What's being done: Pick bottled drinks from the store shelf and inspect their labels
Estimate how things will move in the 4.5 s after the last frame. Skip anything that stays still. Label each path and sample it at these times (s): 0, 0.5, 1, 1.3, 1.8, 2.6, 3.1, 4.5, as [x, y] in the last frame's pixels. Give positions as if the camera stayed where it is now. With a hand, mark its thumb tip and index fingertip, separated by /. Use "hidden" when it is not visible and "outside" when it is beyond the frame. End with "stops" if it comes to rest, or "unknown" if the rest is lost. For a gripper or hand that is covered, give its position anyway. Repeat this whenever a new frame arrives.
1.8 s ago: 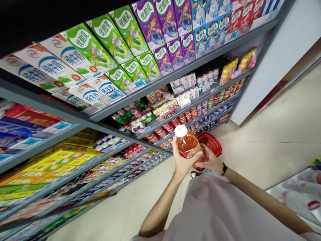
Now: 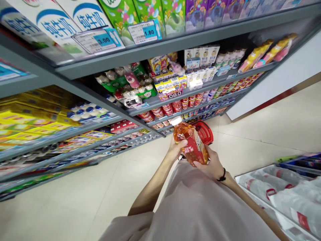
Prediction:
amber drink bottle with white cap and red label: [191, 143] [196, 147] [196, 147] [201, 148] [231, 163] [302, 190] outside [308, 187]
left hand: [188, 141]/[188, 129] [198, 145]/[188, 133] [200, 147]/[192, 133] [205, 151]/[198, 134] [240, 168]/[223, 140] outside/[288, 165] outside outside/[294, 164]
right hand: [192, 162]/[197, 146] [205, 163]/[196, 156] [203, 165]/[196, 153] [205, 167]/[200, 154] [237, 183]/[225, 167] [315, 214]/[286, 190] outside/[303, 192] outside/[291, 188]

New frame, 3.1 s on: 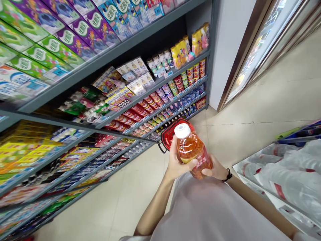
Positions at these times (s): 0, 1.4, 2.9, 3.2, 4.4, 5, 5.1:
amber drink bottle with white cap and red label: [193, 152] [189, 149] [192, 151] [192, 151] [177, 164] [135, 192] [128, 199]
left hand: [197, 162]/[184, 131] [190, 152]/[181, 132] [193, 149]/[183, 131] [186, 141]/[183, 135] [162, 156]/[169, 146] [111, 185]/[124, 172] [103, 189]/[116, 181]
right hand: [201, 172]/[192, 154] [195, 166]/[190, 154] [199, 168]/[193, 154] [196, 168]/[194, 155] [184, 179]/[182, 164] [145, 202]/[146, 194] [139, 203]/[138, 202]

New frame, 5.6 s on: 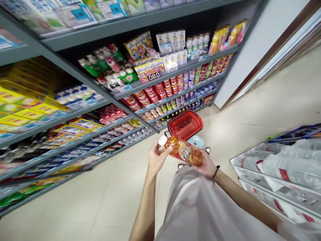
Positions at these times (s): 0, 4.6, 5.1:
amber drink bottle with white cap and red label: [183, 151] hidden [177, 130]

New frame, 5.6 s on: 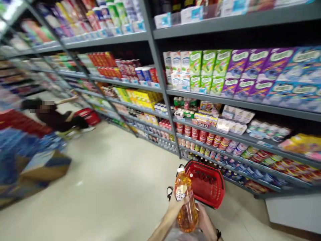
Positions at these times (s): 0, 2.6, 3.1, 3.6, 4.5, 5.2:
amber drink bottle with white cap and red label: [186, 201] hidden [102, 210] [115, 214] [108, 228] [115, 224]

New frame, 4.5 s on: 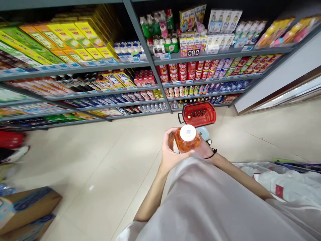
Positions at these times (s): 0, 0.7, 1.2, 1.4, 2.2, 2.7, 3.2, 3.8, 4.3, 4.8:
amber drink bottle with white cap and red label: [187, 139] [187, 137] [189, 137] [189, 136] [183, 132] [184, 130] [199, 125] [215, 119] [238, 108] [262, 102]
left hand: [194, 152]/[178, 129] [191, 148]/[180, 122] [193, 144]/[181, 118] [193, 144]/[181, 117] [184, 137]/[173, 118] [184, 128]/[174, 115] [195, 134]/[185, 113] [217, 126]/[204, 104] [243, 111]/[232, 93] [267, 104]/[255, 88]
right hand: [191, 132]/[182, 135] [187, 136]/[177, 146] [188, 135]/[180, 149] [187, 135]/[179, 148] [185, 132]/[178, 142] [195, 130]/[183, 135] [208, 127]/[191, 139] [220, 121]/[205, 129] [242, 111]/[223, 121] [267, 107]/[247, 116]

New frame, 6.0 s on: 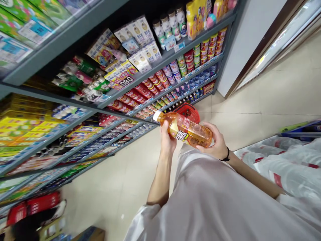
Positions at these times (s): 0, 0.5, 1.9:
amber drink bottle with white cap and red label: [185, 130] [178, 131] [121, 187]
left hand: [166, 120]/[170, 116] [154, 120]/[159, 118] [90, 185]/[101, 178]
right hand: [195, 148]/[201, 124] [203, 138]/[191, 139] [138, 203]/[142, 182]

